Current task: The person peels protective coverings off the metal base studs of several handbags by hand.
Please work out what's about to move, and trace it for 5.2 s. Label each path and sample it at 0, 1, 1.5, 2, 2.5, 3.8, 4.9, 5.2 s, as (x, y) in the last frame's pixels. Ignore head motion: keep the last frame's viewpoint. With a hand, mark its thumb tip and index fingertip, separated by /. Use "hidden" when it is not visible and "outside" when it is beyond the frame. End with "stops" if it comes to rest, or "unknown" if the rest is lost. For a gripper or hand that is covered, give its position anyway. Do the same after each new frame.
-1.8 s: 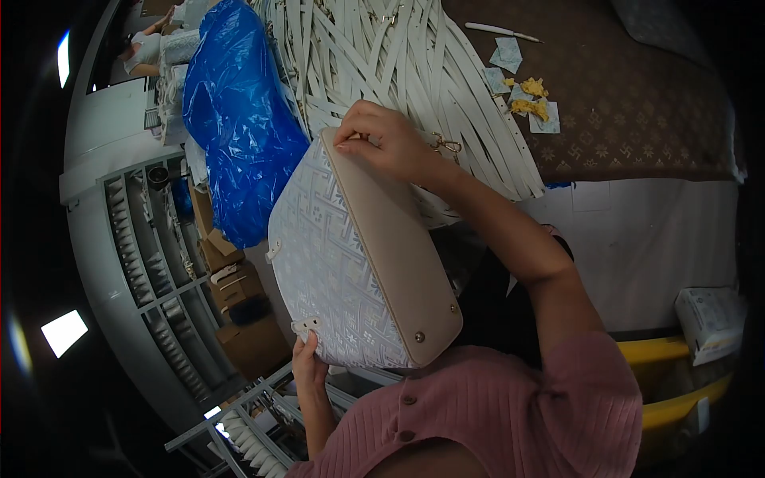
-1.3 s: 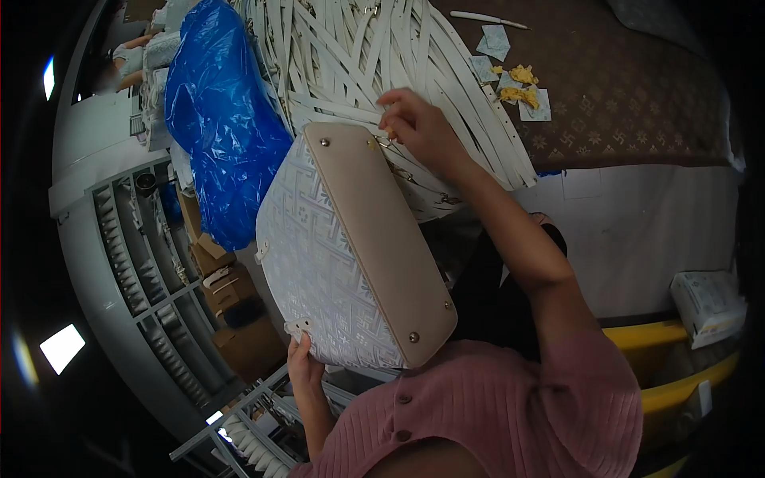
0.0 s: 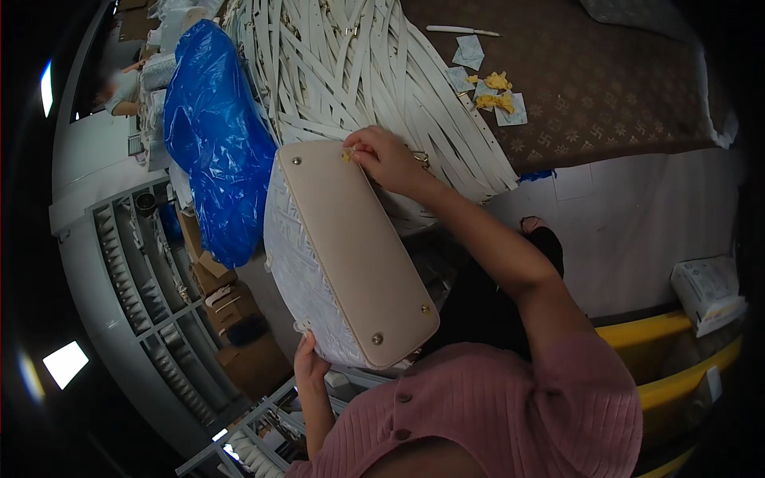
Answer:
white patterned handbag with beige base: (347, 257) (346, 254) (345, 252) (345, 244) (339, 247) (331, 244) (626, 70) (603, 29)
wad of yellow protective stud coverings: (348, 154) (365, 138) (375, 129) (401, 214) (425, 304) hidden hidden hidden
right hand: (357, 155)/(355, 153) (349, 154)/(348, 152) (389, 125)/(387, 125) (431, 305)/(422, 302) (433, 305)/(429, 300) (487, 238)/(483, 234) (568, 212)/(566, 201) (469, 43)/(482, 30)

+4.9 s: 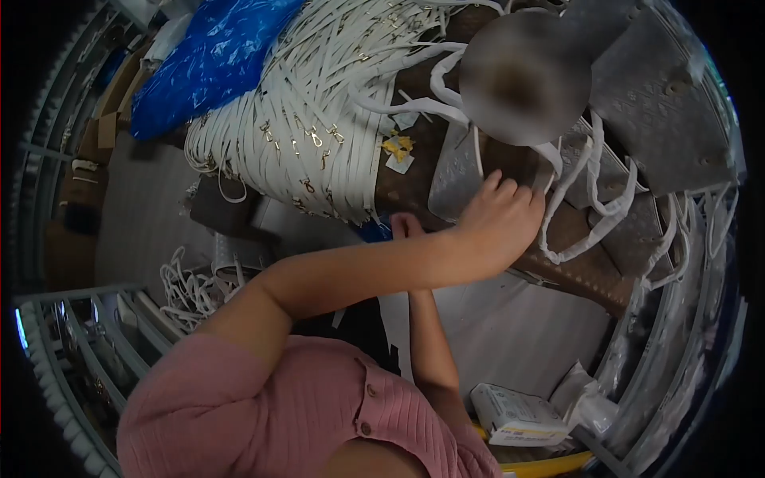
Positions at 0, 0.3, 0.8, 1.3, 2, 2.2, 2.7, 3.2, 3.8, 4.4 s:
white patterned handbag with beige base: (490, 173) (492, 146) (492, 146) (492, 146) hidden hidden hidden hidden hidden hidden
white patterned handbag with beige base: (239, 257) (239, 257) (239, 257) (229, 263) (211, 288) (223, 329) (232, 339) (237, 334) (244, 332) (249, 326)
left hand: (522, 222)/(529, 202) (279, 272)/(282, 258) (237, 360)/(235, 356) (228, 284)/(234, 284) (183, 306)/(188, 305) (171, 345)/(177, 344) (190, 340)/(191, 337) (199, 337)/(196, 330) (215, 334)/(208, 319) (224, 330)/(219, 312)
right hand: (397, 220)/(399, 216) (412, 111)/(426, 112) (406, 101)/(423, 104) (237, 277)/(236, 276) (257, 278)/(259, 278) (252, 287)/(251, 289) (258, 304)/(259, 303) (284, 327)/(285, 327) (315, 339)/(316, 337) (332, 358)/(330, 357)

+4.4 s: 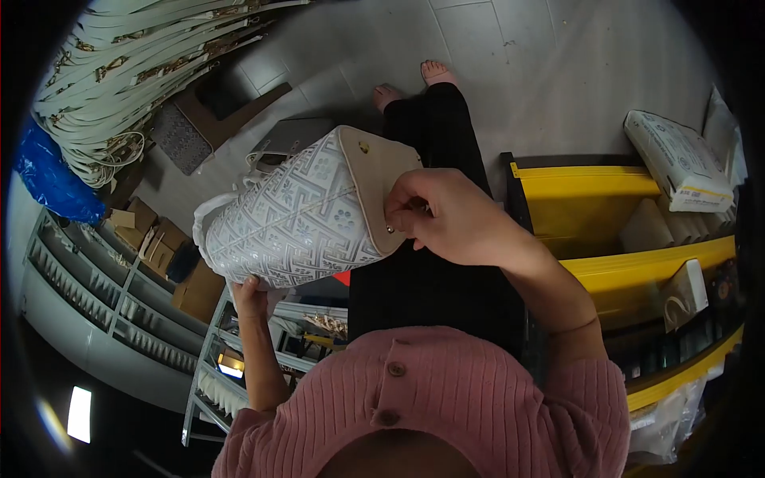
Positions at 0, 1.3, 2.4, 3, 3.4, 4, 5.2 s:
wad of yellow protective stud coverings: hidden hidden (383, 237) hidden hidden (386, 153) (381, 151)
right hand: (397, 218)/(395, 215) (374, 232)/(374, 229) (390, 239)/(390, 238) (381, 242)/(379, 234) (367, 161)/(358, 152) (360, 170)/(360, 165) (353, 157)/(360, 152)

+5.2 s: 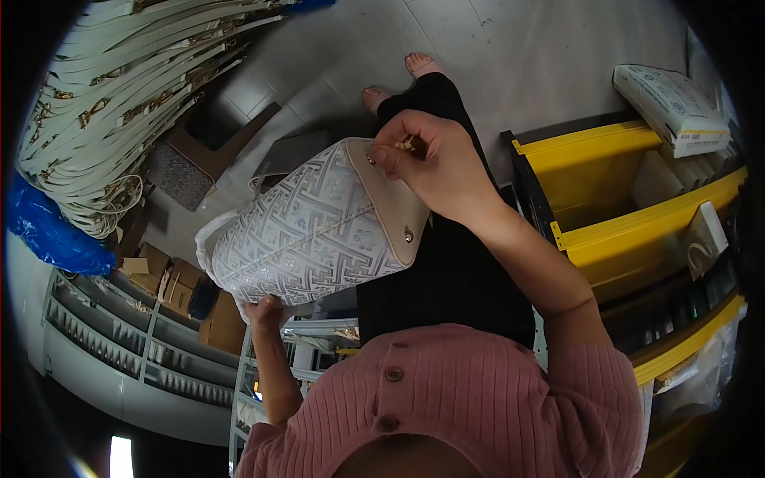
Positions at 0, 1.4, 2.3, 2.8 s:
right hand: (377, 154)/(383, 148) (375, 159)/(373, 153) (357, 165)/(360, 170) (421, 147)/(419, 143)

